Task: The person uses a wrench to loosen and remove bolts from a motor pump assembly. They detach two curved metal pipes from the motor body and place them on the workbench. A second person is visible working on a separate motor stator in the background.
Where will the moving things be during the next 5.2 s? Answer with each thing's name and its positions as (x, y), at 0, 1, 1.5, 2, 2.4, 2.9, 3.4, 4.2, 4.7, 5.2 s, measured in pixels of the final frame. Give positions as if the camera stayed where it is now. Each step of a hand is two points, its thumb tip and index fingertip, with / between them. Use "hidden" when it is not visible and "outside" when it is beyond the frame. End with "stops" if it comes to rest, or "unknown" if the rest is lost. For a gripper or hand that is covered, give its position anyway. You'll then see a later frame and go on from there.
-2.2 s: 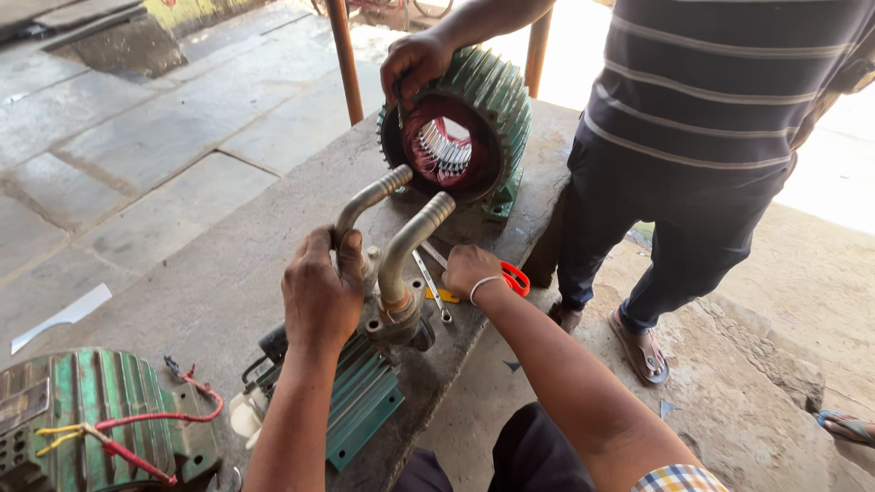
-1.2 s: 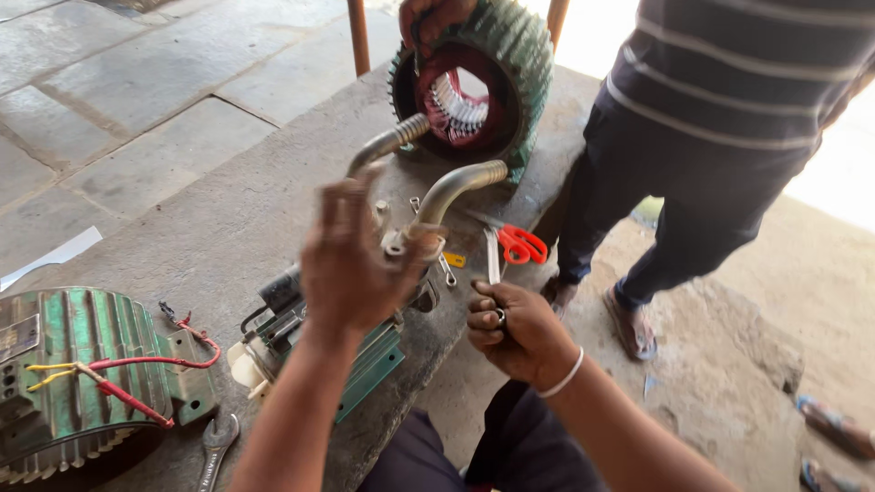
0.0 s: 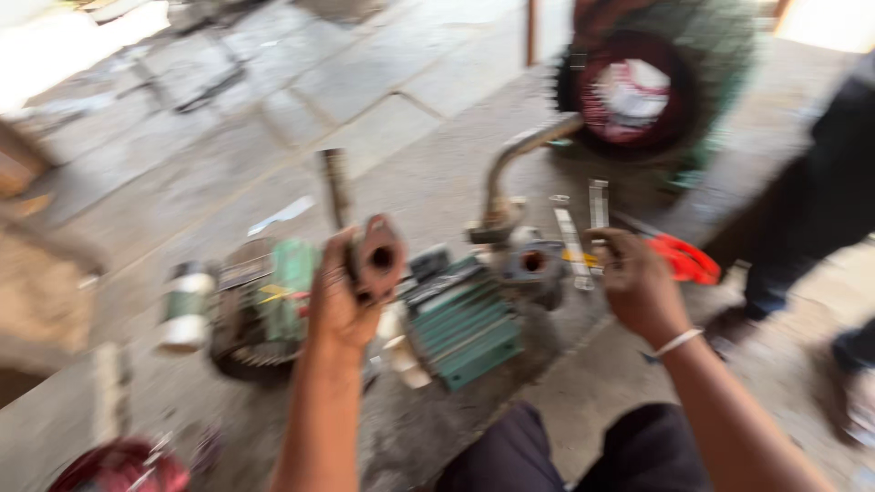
curved metal pipe with flange: (349, 225) (397, 259) (431, 242) (433, 219) (408, 258) (440, 267) (532, 229) stops
small hex bolt: hidden hidden hidden hidden hidden hidden hidden hidden (596, 372) (543, 253)
left hand: (340, 234)/(355, 241) (377, 263)/(408, 276) (451, 261)/(453, 271) (448, 239)/(443, 254) (418, 236)/(417, 240) (432, 233)/(424, 233) (542, 241)/(521, 231) (538, 382)/(543, 362) (535, 375)/(547, 370) (540, 308)/(510, 238)
right hand: (600, 249)/(591, 234) (628, 296)/(624, 259) (621, 395)/(615, 372) (616, 404)/(611, 391) (615, 382)/(611, 381) (620, 384)/(612, 381) (615, 385)/(605, 378) (614, 403)/(611, 385) (598, 380)/(597, 363) (549, 256)/(543, 234)

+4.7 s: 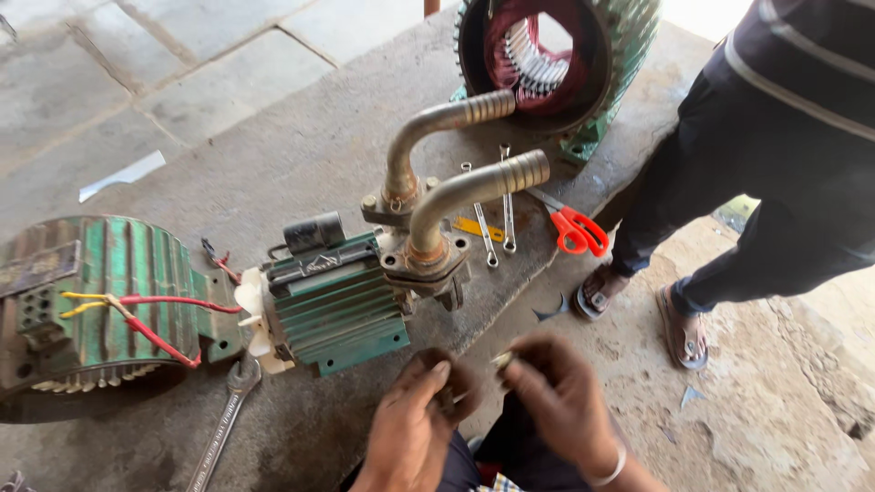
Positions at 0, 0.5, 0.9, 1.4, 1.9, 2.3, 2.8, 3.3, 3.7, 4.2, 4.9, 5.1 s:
small hex bolt: (503, 361) (451, 236) hidden hidden hidden hidden hidden hidden (456, 232) (457, 235) (453, 241) (452, 243)
left hand: (442, 369)/(454, 361) (447, 301)/(414, 219) (450, 298)/(422, 247) (450, 299)/(430, 244) (454, 298)/(435, 247) (454, 297)/(432, 254) (443, 298)/(428, 252) (452, 298)/(435, 248) (451, 296)/(431, 245) (452, 296)/(428, 247) (450, 299)/(432, 248) (452, 301)/(437, 248)
right hand: (505, 370)/(505, 350) (458, 240)/(450, 214) (457, 248)/(449, 225) (457, 250)/(459, 232) (462, 249)/(446, 226) (458, 239)/(460, 229) (464, 247)/(449, 227) (458, 243)/(462, 227) (468, 237)/(457, 229) (467, 244)/(457, 233) (464, 245)/(456, 231) (462, 252)/(454, 236)

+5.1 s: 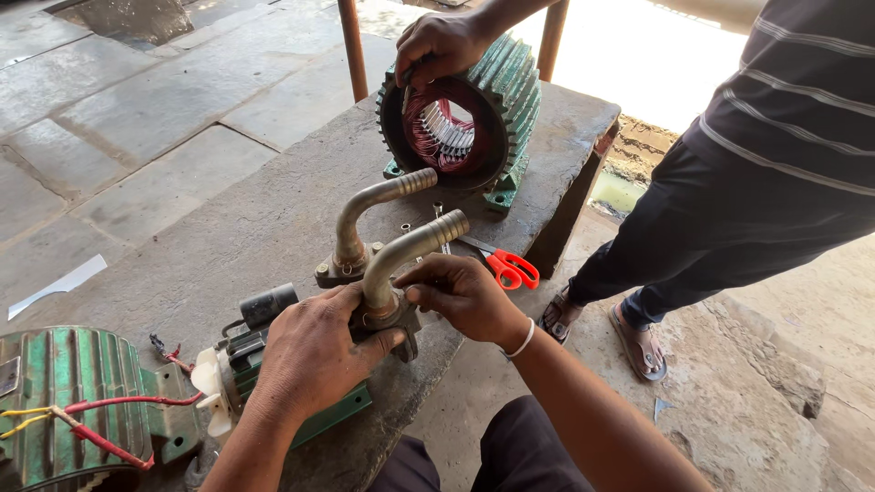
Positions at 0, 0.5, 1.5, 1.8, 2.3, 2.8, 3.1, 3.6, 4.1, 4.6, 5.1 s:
small hex bolt: hidden (245, 312) (326, 311) (338, 319) (340, 318) (342, 316) (343, 311) hidden hidden hidden hidden
left hand: (401, 343)/(381, 296) (268, 316)/(263, 255) (326, 320)/(318, 303) (338, 323)/(336, 313) (334, 324)/(327, 308) (342, 328)/(343, 309) (342, 326)/(344, 306) (342, 327)/(348, 308) (343, 324)/(329, 287) (339, 325)/(319, 275) (340, 324)/(318, 284)

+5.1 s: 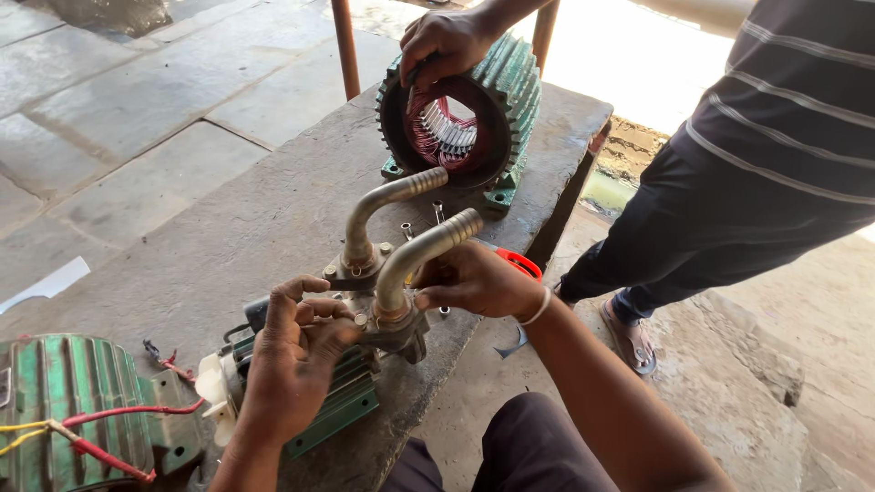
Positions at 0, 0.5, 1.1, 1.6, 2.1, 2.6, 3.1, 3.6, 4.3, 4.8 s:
long ring wrench: (439, 213) (439, 213) (439, 213) (439, 213) (439, 213) (443, 253) (516, 297) (516, 307) (436, 246) (481, 234)
left hand: (352, 327)/(328, 287) (355, 336)/(336, 290) (351, 332)/(319, 286) (351, 329)/(324, 278) (344, 331)/(321, 286) (354, 325)/(329, 272) (350, 327)/(322, 279) (347, 320)/(315, 266) (352, 327)/(336, 278) (347, 315)/(330, 284)
right hand: (418, 303)/(415, 284) (420, 302)/(410, 280) (428, 304)/(406, 285) (425, 299)/(406, 285) (460, 245)/(467, 248) (469, 246)/(462, 240) (517, 305)/(512, 292) (533, 306)/(512, 298) (418, 293)/(411, 280) (419, 297)/(411, 287)

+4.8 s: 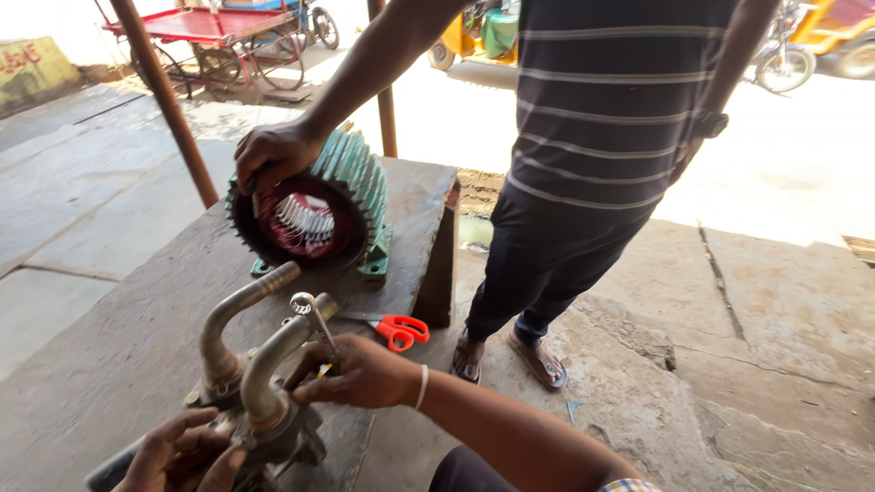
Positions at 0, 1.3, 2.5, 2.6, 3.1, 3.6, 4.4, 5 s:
long ring wrench: (320, 331) (255, 358) (300, 367) (299, 379) outside outside outside outside
left hand: (228, 444)/(200, 416) (300, 435)/(251, 383) (318, 424)/(270, 368) (309, 427)/(255, 371) (275, 436)/(240, 416) (289, 436)/(232, 386) (270, 462)/(233, 400) outside/(159, 463)
right hand: (296, 400)/(288, 391) (329, 320)/(308, 314) (346, 348)/(362, 344) (360, 355)/(360, 359) (286, 473)/(289, 465) outside/(270, 491) outside outside

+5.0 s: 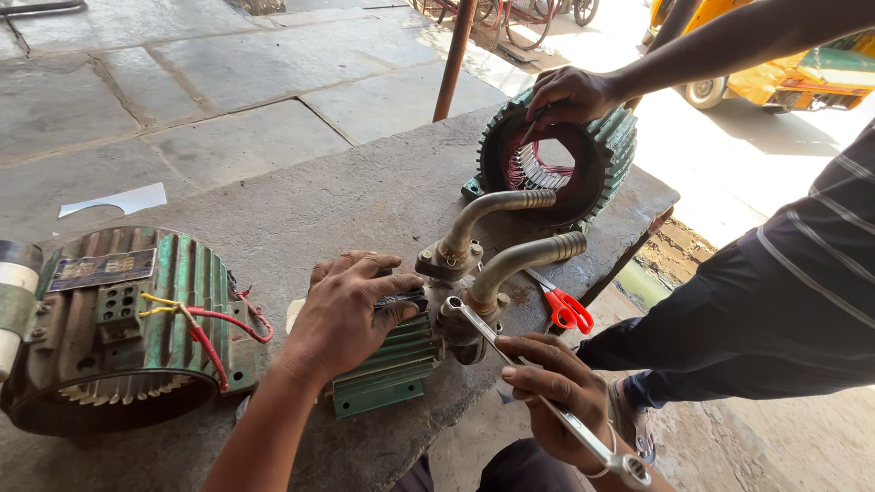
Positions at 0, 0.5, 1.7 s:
long ring wrench: (541, 391) (540, 393) (341, 269)
left hand: (419, 314)/(426, 287) (446, 325)/(455, 307) (386, 308)/(367, 294)
right hand: (514, 388)/(510, 369) (503, 395)/(500, 375) (288, 268)/(314, 262)

